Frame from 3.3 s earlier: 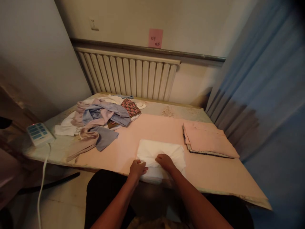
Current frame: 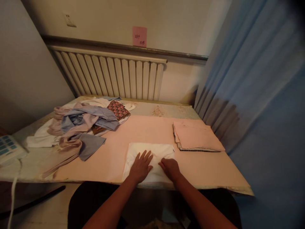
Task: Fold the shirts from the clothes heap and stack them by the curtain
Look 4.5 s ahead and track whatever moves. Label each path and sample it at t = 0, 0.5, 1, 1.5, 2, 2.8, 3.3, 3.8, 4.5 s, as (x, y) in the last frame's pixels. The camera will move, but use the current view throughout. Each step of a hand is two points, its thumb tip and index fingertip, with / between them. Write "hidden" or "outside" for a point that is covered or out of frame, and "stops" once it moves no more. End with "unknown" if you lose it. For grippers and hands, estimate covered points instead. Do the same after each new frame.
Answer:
white shirt: (151, 163) (150, 163) (150, 163) (151, 163) (151, 162) (151, 162) (150, 162) (154, 156) (147, 162)
left hand: (151, 165)/(153, 155) (150, 165)/(153, 155) (150, 164)/(153, 154) (143, 169)/(146, 158) (137, 181)/(140, 168) (127, 176)/(136, 168) (128, 175)/(136, 168) (129, 160)/(136, 155) (137, 175)/(137, 179)
right hand: (160, 162)/(163, 164) (163, 172)/(159, 165) (157, 184)/(157, 169) (167, 184)/(163, 173) (171, 182)/(164, 175) (172, 181)/(165, 174) (170, 179)/(164, 174) (164, 177)/(162, 176) (155, 164)/(151, 161)

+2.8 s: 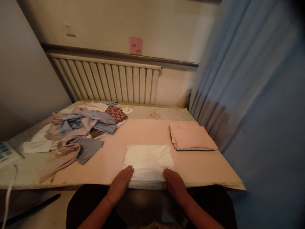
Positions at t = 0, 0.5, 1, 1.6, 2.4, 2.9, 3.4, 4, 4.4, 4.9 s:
left hand: (125, 177)/(135, 169) (126, 177)/(134, 169) (128, 162)/(134, 157) (135, 176)/(136, 181) (131, 168)/(130, 166) (127, 167)/(135, 168) (134, 177)/(131, 172) (123, 171)/(124, 164) (125, 162)/(122, 159) (129, 152)/(126, 153)
right hand: (169, 180)/(162, 174) (167, 179)/(162, 174) (161, 178)/(160, 176) (152, 164)/(149, 161) (158, 167)/(161, 168) (143, 175)/(144, 174) unknown

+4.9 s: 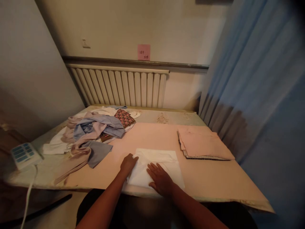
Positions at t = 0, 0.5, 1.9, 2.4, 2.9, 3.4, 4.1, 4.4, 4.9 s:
left hand: (137, 157)/(134, 158) (136, 156)/(138, 152) (146, 172)/(150, 165) (146, 173)/(150, 165) (145, 173)/(150, 165) (148, 173)/(152, 164) (147, 175)/(148, 165) (141, 175)/(141, 165) (131, 169)/(130, 168)
right hand: (149, 185)/(147, 170) (149, 186)/(146, 171) (148, 185)/(145, 170) (148, 185)/(146, 170) (152, 185)/(151, 168) (160, 181)/(160, 168) (168, 186)/(169, 173) (170, 189)/(171, 176) (186, 177)/(185, 173)

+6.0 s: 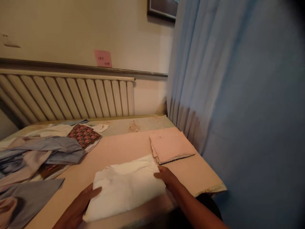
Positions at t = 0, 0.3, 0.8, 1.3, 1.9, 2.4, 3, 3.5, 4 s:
white shirt: (126, 188) (156, 152) (174, 140) (174, 139) (174, 138) (174, 140) (173, 144) stops
left hand: (105, 187)/(106, 181) (139, 154)/(140, 150) (163, 140)/(161, 137) (163, 139)/(161, 137) (164, 137)/(162, 135) (163, 140)/(161, 138) (162, 145)/(160, 145) (162, 145)/(159, 145) (159, 144)/(157, 143)
right hand: (155, 176)/(152, 173) (177, 147)/(174, 145) (189, 137)/(188, 135) (189, 136)/(188, 135) (190, 136)/(188, 134) (190, 137)/(188, 136) (190, 139)/(188, 139) (184, 135)/(184, 131) (167, 144)/(167, 138)

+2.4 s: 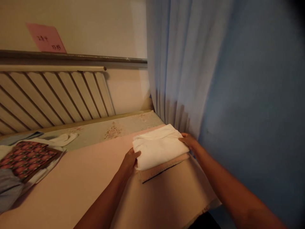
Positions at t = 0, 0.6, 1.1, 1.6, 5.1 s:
left hand: (143, 152)/(142, 147) (144, 157)/(142, 155) (144, 156)/(141, 156) (142, 153)/(139, 152) outside
right hand: (179, 139)/(176, 137) (179, 141)/(177, 141) (172, 138)/(172, 132) (152, 152)/(151, 143) outside

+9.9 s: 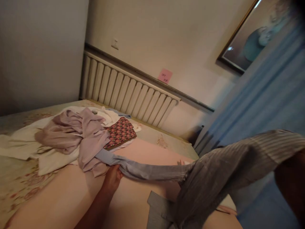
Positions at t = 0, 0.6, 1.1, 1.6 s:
blue striped shirt: (210, 178) (195, 185) (166, 179) (160, 176)
left hand: (123, 165)/(122, 162) (145, 196)/(145, 197) (142, 182)/(144, 178) (143, 189)/(145, 179)

